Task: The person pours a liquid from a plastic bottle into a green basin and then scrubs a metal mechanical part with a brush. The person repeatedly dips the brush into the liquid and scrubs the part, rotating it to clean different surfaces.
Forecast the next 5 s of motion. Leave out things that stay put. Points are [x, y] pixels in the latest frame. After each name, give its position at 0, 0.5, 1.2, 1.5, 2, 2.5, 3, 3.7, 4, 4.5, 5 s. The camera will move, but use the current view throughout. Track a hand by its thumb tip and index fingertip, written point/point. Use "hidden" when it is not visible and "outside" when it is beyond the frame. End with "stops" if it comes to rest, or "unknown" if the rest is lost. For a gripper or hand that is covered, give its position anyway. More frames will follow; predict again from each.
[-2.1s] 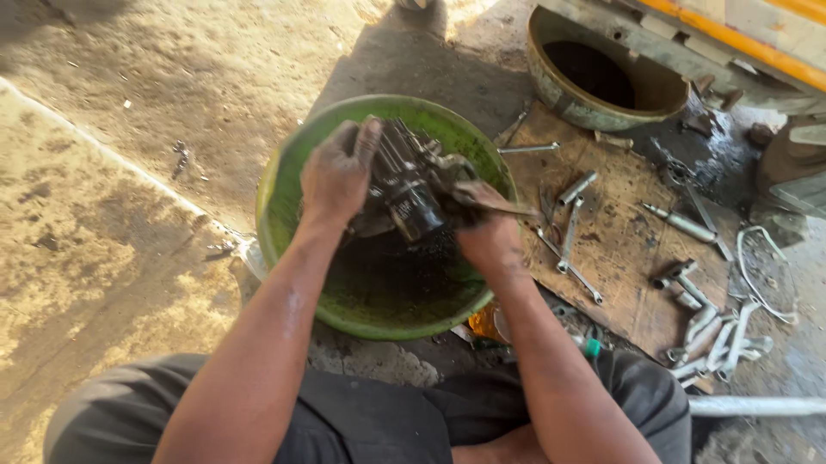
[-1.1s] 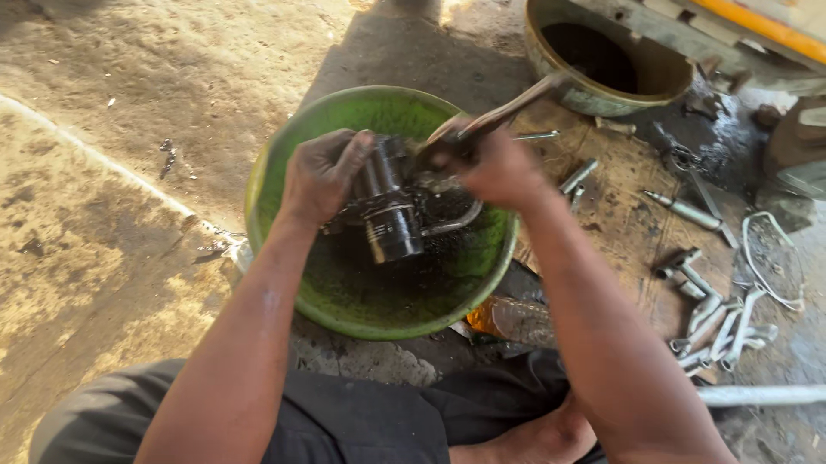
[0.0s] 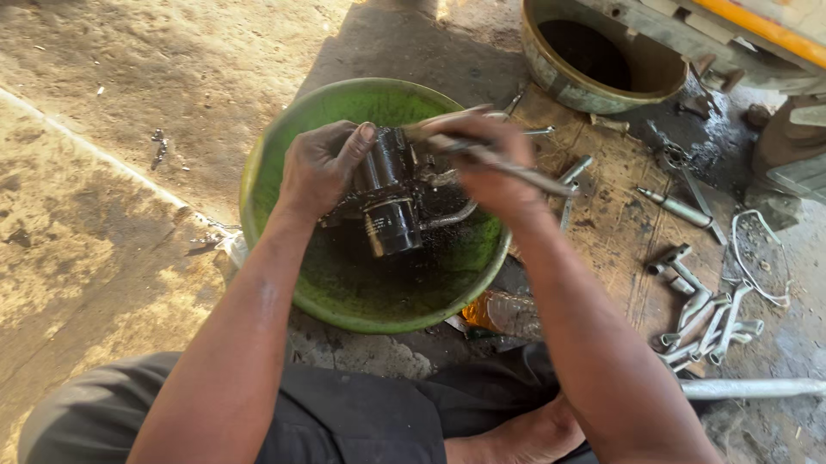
wooden-handled paintbrush: [484, 155] [472, 162] [462, 170] [498, 150] [463, 168] [480, 153] [492, 156] [463, 165] [458, 121] [438, 96] [424, 78]
left hand: [371, 135]/[365, 156] [372, 136]/[368, 157] [365, 136]/[362, 157] [366, 133]/[365, 149] [365, 130]/[361, 154] [362, 128]/[358, 151] [360, 136]/[358, 154] [370, 133]/[369, 151] [372, 134]/[369, 147] [367, 125]/[359, 146] [368, 126]/[368, 123]
right hand: [447, 151]/[437, 133] [448, 165]/[431, 148] [444, 164]/[434, 144] [464, 162]/[449, 146] [433, 161]/[421, 140] [448, 151]/[445, 138] [456, 157]/[448, 144] [459, 159]/[458, 144] [406, 145]/[408, 131] [388, 122]/[407, 122] [387, 117]/[410, 120]

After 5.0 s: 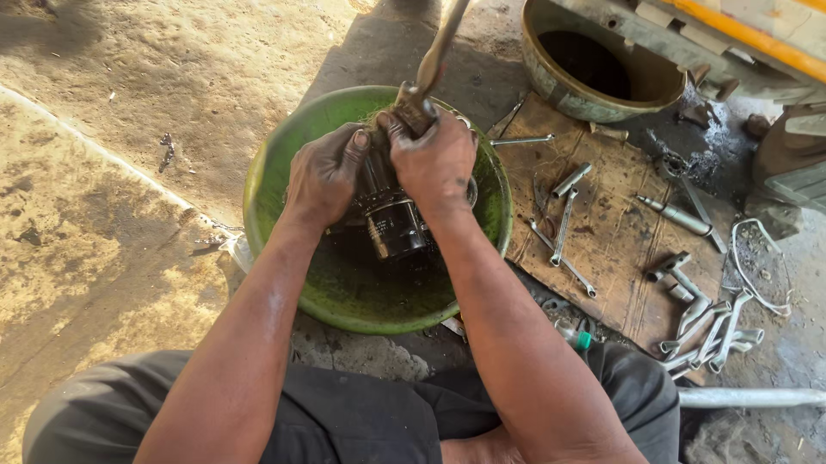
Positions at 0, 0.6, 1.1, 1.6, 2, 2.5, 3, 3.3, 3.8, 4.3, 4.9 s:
black metal engine part with oil filter: [388, 197] [388, 191] [381, 202] [387, 199] [380, 203] [384, 201] [383, 205] [379, 204] [386, 199] [381, 196] [365, 156]
wooden-handled paintbrush: [423, 84] [436, 82] [356, 129] [453, 77] [420, 137] [468, 140] [483, 106] [448, 114] [445, 111] [452, 154] [438, 248]
left hand: [368, 130]/[369, 127] [362, 137]/[366, 129] [367, 160]/[363, 133] [371, 162]/[352, 143] [366, 165]/[360, 144] [366, 160]/[363, 147] [365, 157]/[359, 152] [362, 159]/[358, 150] [371, 151]/[362, 152] [367, 143]/[356, 146] [314, 90]/[330, 130]
right hand: [387, 121]/[410, 125] [399, 133]/[403, 118] [350, 140]/[349, 127] [405, 131]/[414, 134] [407, 155]/[397, 140] [423, 166]/[420, 156] [432, 147]/[426, 137] [436, 151]/[433, 141] [432, 150]/[425, 145] [454, 159]/[455, 157] [418, 262]/[423, 251]

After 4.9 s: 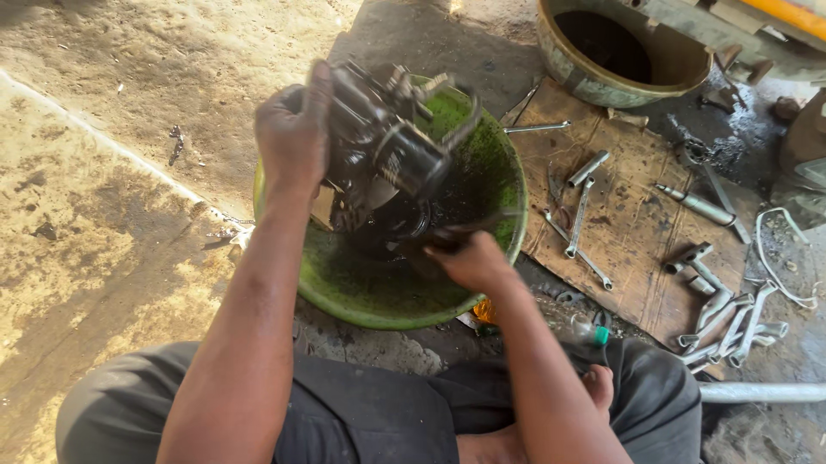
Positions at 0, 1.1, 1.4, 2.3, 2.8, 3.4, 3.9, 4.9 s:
black metal engine part with oil filter: [374, 144] [350, 157] [352, 154] [344, 157] [352, 151] [348, 156] [325, 157] [372, 134]
wooden-handled paintbrush: [449, 237] [439, 195] [418, 218] [420, 213] [435, 195] [417, 205] [436, 199] [465, 201]
left hand: [320, 76]/[337, 118] [274, 92]/[310, 108] [282, 90]/[314, 109] [268, 95]/[299, 119] [285, 90]/[303, 112] [278, 94]/[311, 122] [245, 82]/[273, 110] [320, 80]/[333, 87]
right hand: [428, 252]/[434, 240] [402, 211]/[410, 207] [399, 236]/[406, 229] [399, 209]/[399, 200] [397, 204]/[405, 200] [387, 212]/[392, 197] [409, 211]/[413, 224] [408, 191]/[417, 176]

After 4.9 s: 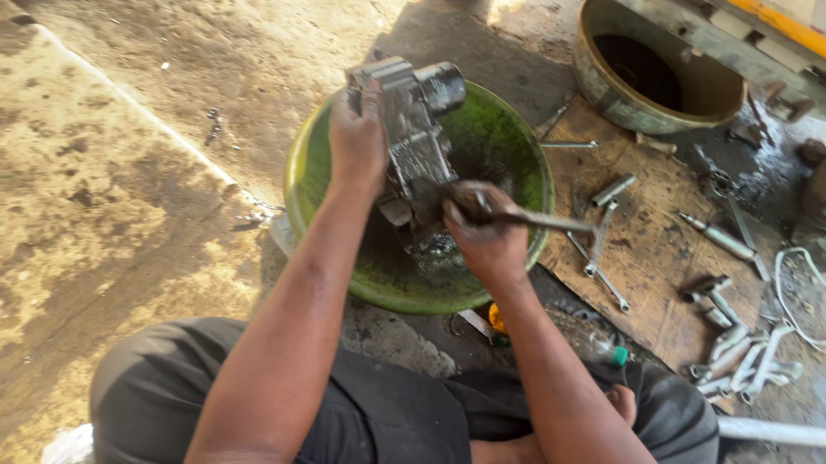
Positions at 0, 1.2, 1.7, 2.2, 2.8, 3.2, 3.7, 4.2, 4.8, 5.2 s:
black metal engine part with oil filter: [410, 139] [393, 158] [399, 158] [394, 157] [414, 143] [403, 155] [402, 157] [405, 163] [404, 148] [407, 147]
wooden-handled paintbrush: [497, 214] [428, 65] [426, 95] [425, 109] [462, 197] [465, 105] [458, 112] [460, 150] [454, 229] [472, 184]
left hand: [368, 82]/[378, 90] [346, 84]/[370, 71] [328, 72]/[383, 74] [306, 64]/[392, 75] [384, 82]/[378, 81] [375, 83]/[370, 82] [370, 83]/[372, 79] [369, 83]/[380, 85] [371, 86]/[360, 92] [375, 86]/[377, 90]
right hand: [442, 199]/[451, 184] [402, 96]/[425, 91] [390, 102]/[398, 88] [394, 121]/[408, 103] [420, 183]/[431, 165] [421, 113]/[436, 99] [418, 114]/[434, 104] [421, 146]/[430, 131] [427, 200]/[432, 191] [438, 168]/[432, 150]

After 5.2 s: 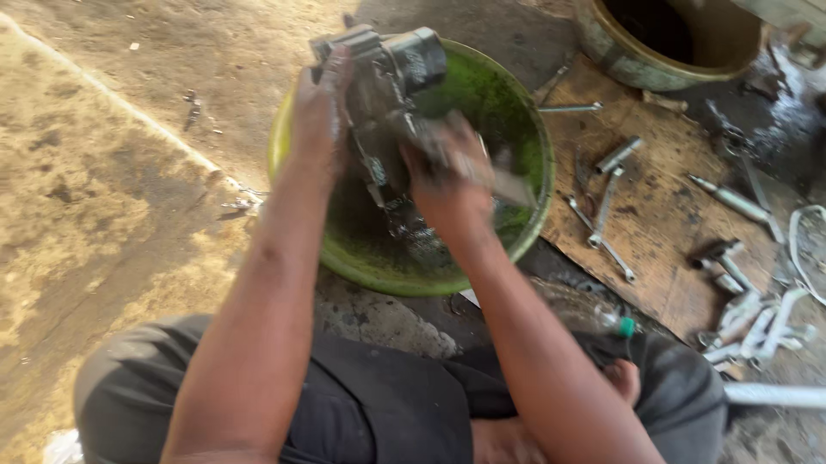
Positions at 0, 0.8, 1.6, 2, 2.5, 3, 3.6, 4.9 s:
black metal engine part with oil filter: [385, 122] [383, 150] [382, 135] [392, 120] [407, 115] [395, 107] [388, 117] [393, 118]
wooden-handled paintbrush: [454, 157] [441, 82] [420, 111] [438, 187] [437, 195] [465, 148] [457, 137] [477, 125]
left hand: [344, 59]/[349, 63] [349, 71]/[361, 69] [350, 57]/[361, 71] [350, 64]/[368, 77] [358, 67]/[372, 85] [349, 51]/[355, 63] [339, 64]/[346, 62] [333, 76]/[337, 67]
right hand: [418, 143]/[410, 124] [394, 88]/[404, 75] [385, 122]/[393, 112] [401, 179]/[406, 165] [417, 178]/[426, 170] [428, 124]/[443, 122] [412, 128]/[428, 124] [425, 135]/[439, 121]

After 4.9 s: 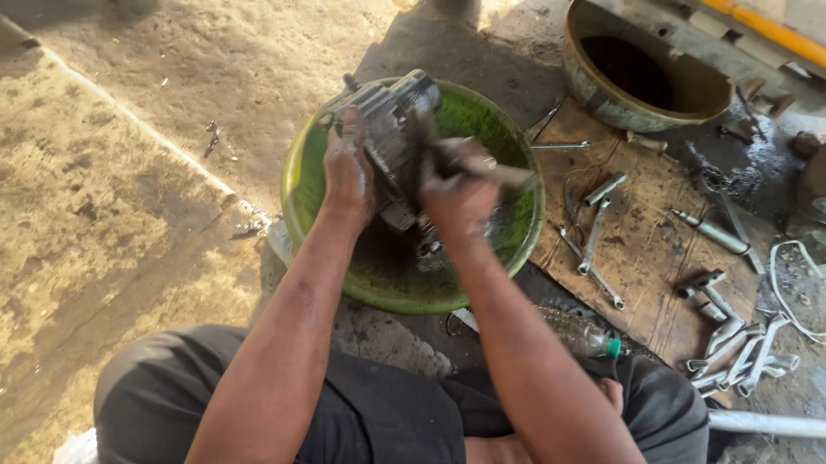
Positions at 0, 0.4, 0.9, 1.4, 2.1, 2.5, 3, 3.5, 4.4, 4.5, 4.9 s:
black metal engine part with oil filter: [394, 152] [381, 159] [376, 156] [374, 164] [380, 198] [322, 174] [375, 187] [375, 204] [365, 205] stops
wooden-handled paintbrush: [467, 161] [505, 202] [488, 204] [414, 252] [414, 252] [411, 232] [461, 229] [484, 204] [453, 209] [458, 216] [436, 205]
left hand: [341, 114]/[344, 106] [318, 103]/[350, 93] [347, 107]/[336, 93] [329, 102]/[340, 97] [335, 118]/[347, 117] [244, 87]/[252, 89] [309, 111]/[325, 117] [333, 126]/[346, 138] [340, 127]/[341, 135] [340, 127]/[342, 137] [340, 127]/[345, 128]
right hand: [423, 168]/[436, 156] [459, 186]/[470, 181] [481, 219]/[482, 197] [497, 300]/[487, 303] [496, 285]/[487, 272] [423, 236]/[411, 205] [466, 251]/[452, 228] [427, 221]/[426, 206] [429, 223]/[423, 204] [430, 225]/[416, 202] [406, 196]/[390, 187]

